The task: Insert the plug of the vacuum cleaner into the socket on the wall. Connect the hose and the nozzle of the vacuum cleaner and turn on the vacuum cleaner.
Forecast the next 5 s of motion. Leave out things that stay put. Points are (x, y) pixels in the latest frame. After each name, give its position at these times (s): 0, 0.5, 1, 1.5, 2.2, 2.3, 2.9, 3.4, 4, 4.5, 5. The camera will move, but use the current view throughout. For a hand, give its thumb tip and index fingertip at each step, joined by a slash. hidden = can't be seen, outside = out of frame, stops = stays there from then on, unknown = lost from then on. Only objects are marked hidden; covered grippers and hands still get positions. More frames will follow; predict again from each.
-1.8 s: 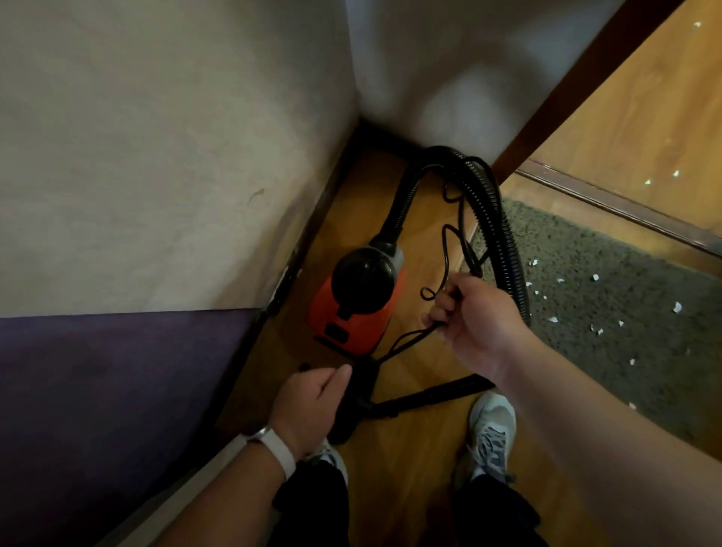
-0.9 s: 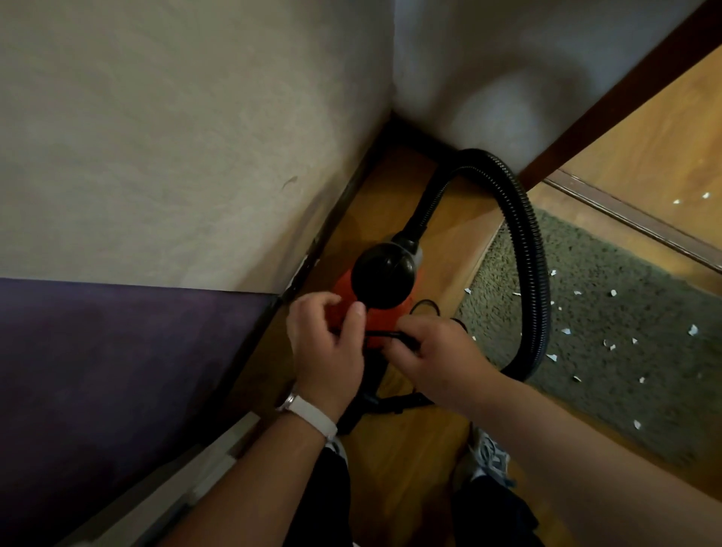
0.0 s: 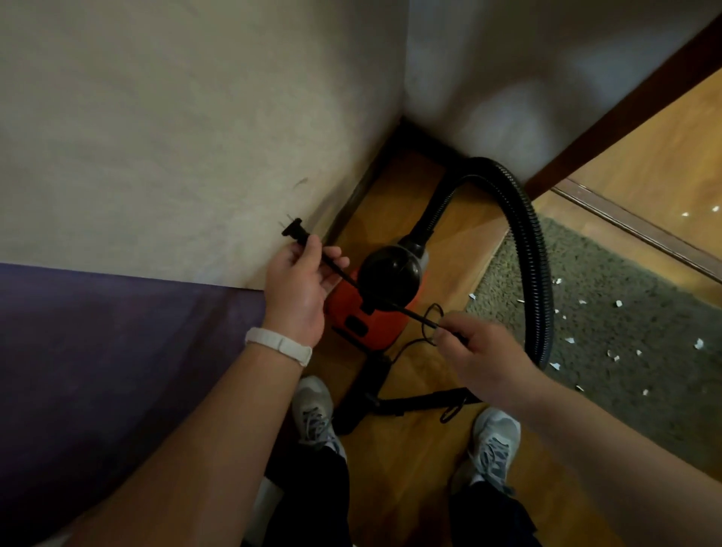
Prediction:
black power plug with cord: (297, 231) (29, 355) outside outside outside outside outside outside hidden hidden hidden
black vacuum hose with floor nozzle: (538, 299) (538, 299) (538, 299) (538, 299) (538, 299) (538, 299) (538, 299) (538, 299) (540, 340) (611, 411) outside
left hand: (313, 238)/(323, 243) (64, 342)/(84, 348) outside outside outside outside outside (386, 416)/(375, 365) (528, 351)/(561, 317) (575, 384)/(571, 370) (633, 405)/(628, 392)
right hand: (435, 330)/(444, 354) (266, 358)/(300, 380) (111, 454)/(174, 451) (86, 454)/(155, 445) (100, 429)/(162, 428) (87, 434)/(155, 428) (110, 425)/(146, 434) (421, 334)/(424, 304) (517, 350)/(531, 333) (554, 401)/(566, 394) (699, 470)/(717, 460)

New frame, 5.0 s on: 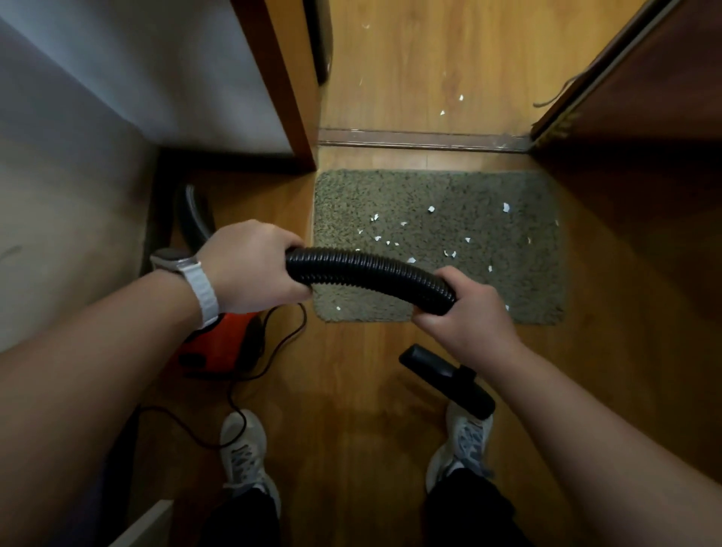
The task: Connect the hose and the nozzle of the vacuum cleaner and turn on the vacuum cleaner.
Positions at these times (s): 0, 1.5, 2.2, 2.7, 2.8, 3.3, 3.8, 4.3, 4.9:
black vacuum hose with floor nozzle: (367, 272) (511, 490) (577, 451) (503, 382) (484, 378) (486, 380) (498, 384) (492, 394) (510, 384)
left hand: (313, 287)/(296, 279) (472, 477)/(444, 469) (515, 463)/(512, 432) (398, 266)/(421, 283) (390, 267)/(404, 276) (471, 314)/(457, 322) (373, 255)/(387, 266) (377, 257)/(382, 270) (385, 260)/(392, 274)
right hand: (414, 310)/(423, 292) (531, 399)/(559, 339) (538, 348)/(544, 325) (491, 391)/(484, 352) (481, 393)/(469, 352) (457, 371)/(465, 361) (474, 380)/(471, 362) (458, 388)/(464, 379) (481, 382)/(485, 364)

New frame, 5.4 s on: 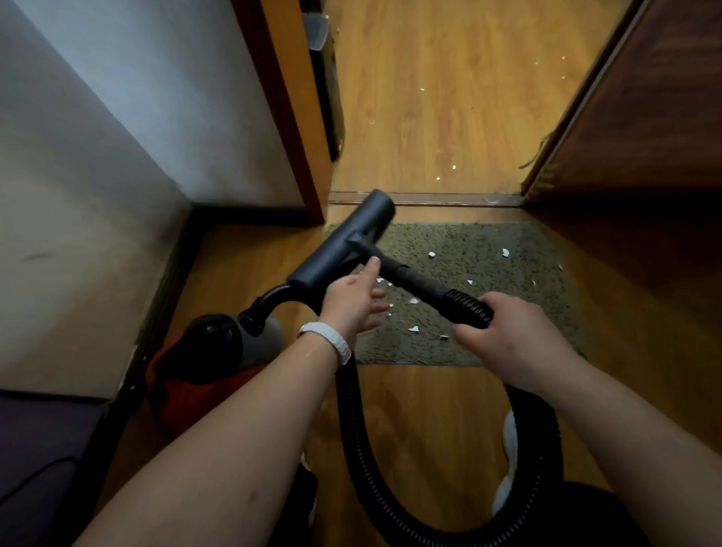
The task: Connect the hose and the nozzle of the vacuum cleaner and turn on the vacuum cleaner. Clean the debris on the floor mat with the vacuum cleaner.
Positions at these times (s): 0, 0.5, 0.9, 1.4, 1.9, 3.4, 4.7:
black vacuum hose with floor nozzle: (465, 309) (362, 305) (269, 329) (260, 332) (281, 328) (523, 370) (397, 353)
left hand: (377, 261)/(381, 281) (188, 350)/(179, 340) (140, 396)/(136, 385) (161, 400)/(157, 352) (167, 395)/(160, 348) (422, 353)/(401, 337) (325, 349)/(287, 347)
right hand: (452, 326)/(468, 321) (348, 321)/(364, 317) (256, 344)/(267, 339) (248, 350)/(253, 335) (269, 343)/(275, 334) (572, 276)/(576, 267) (405, 280)/(416, 277)

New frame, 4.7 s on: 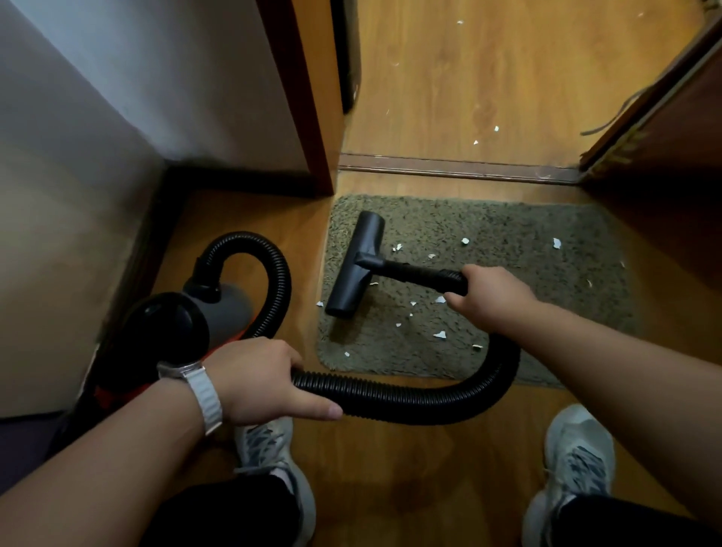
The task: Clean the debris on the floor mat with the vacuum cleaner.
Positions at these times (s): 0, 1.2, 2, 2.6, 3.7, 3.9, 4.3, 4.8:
black vacuum hose with floor nozzle: (440, 406) (415, 395) (425, 387) (437, 397) (459, 400) (456, 400) (490, 400) (493, 400)
left hand: (342, 415)/(285, 397) (337, 407)/(288, 379) (355, 399)/(308, 381) (367, 412)/(332, 389) (382, 407)/(354, 376) (375, 400)/(344, 368) (403, 393)/(369, 361) (415, 392)/(378, 361)
right hand: (446, 290)/(460, 285) (406, 302)/(413, 292) (419, 303)/(426, 293) (432, 305)/(430, 295) (466, 316)/(456, 291) (458, 320)/(449, 297) (495, 319)/(496, 294) (497, 321)/(496, 296)

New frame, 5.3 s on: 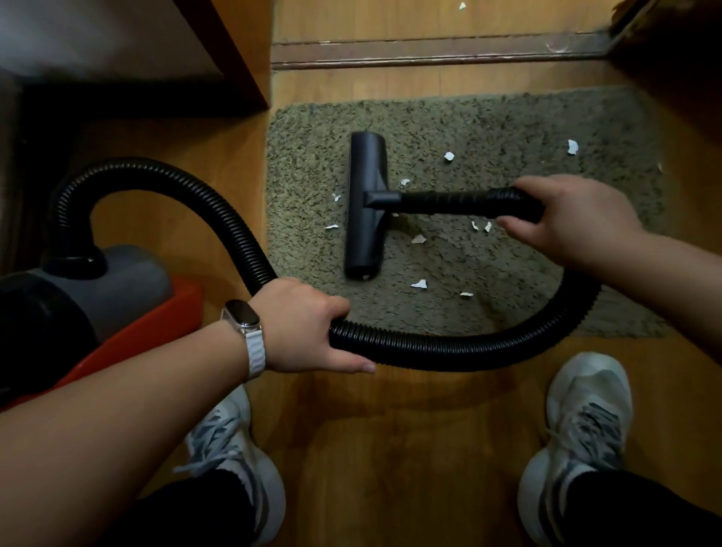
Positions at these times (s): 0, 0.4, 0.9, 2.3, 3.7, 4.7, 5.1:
black vacuum hose with floor nozzle: (479, 353) (444, 323) (455, 328) (502, 346) (506, 343) (481, 339) (461, 343)
left hand: (373, 370)/(329, 323) (349, 345)/(305, 307) (354, 343)/(304, 306) (389, 341)/(340, 303) (393, 342)/(353, 303) (386, 346)/(347, 303) (368, 351)/(333, 308)
right hand: (499, 219)/(508, 196) (454, 183)/(466, 162) (469, 207)/(477, 178) (524, 246)/(530, 213) (526, 244)/(527, 210) (501, 215)/(510, 192) (463, 220)/(471, 192)

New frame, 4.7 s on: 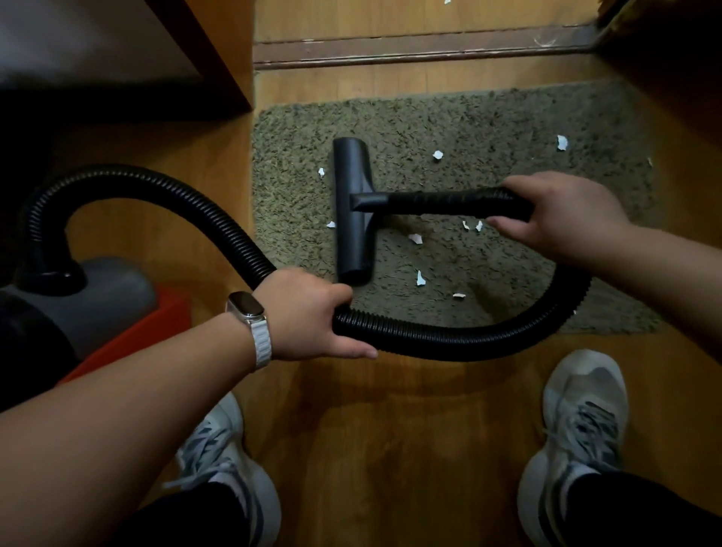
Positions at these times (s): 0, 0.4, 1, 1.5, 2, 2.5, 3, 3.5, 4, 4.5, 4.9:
black vacuum hose with floor nozzle: (474, 344) (453, 349) (464, 346) (470, 348) (436, 322) (454, 319) (545, 308) (510, 325) (564, 370) (546, 435) (566, 443)
left hand: (376, 356)/(336, 311) (358, 362)/(322, 316) (363, 354)/(325, 312) (365, 351)/(323, 312) (351, 340)/(314, 304) (359, 328)/(312, 300) (432, 307)/(380, 275) (419, 323)/(371, 289) (448, 352)/(400, 311) (434, 417)/(385, 362) (453, 414)/(401, 363)
right hand: (491, 216)/(499, 191) (452, 222)/(459, 192) (466, 232)/(469, 197) (478, 228)/(484, 200) (448, 176)/(461, 162) (480, 191)/(493, 176) (606, 179)/(623, 162) (531, 197)/(543, 185) (608, 252)/(611, 231) (571, 314)/(572, 279) (599, 335)/(600, 299)

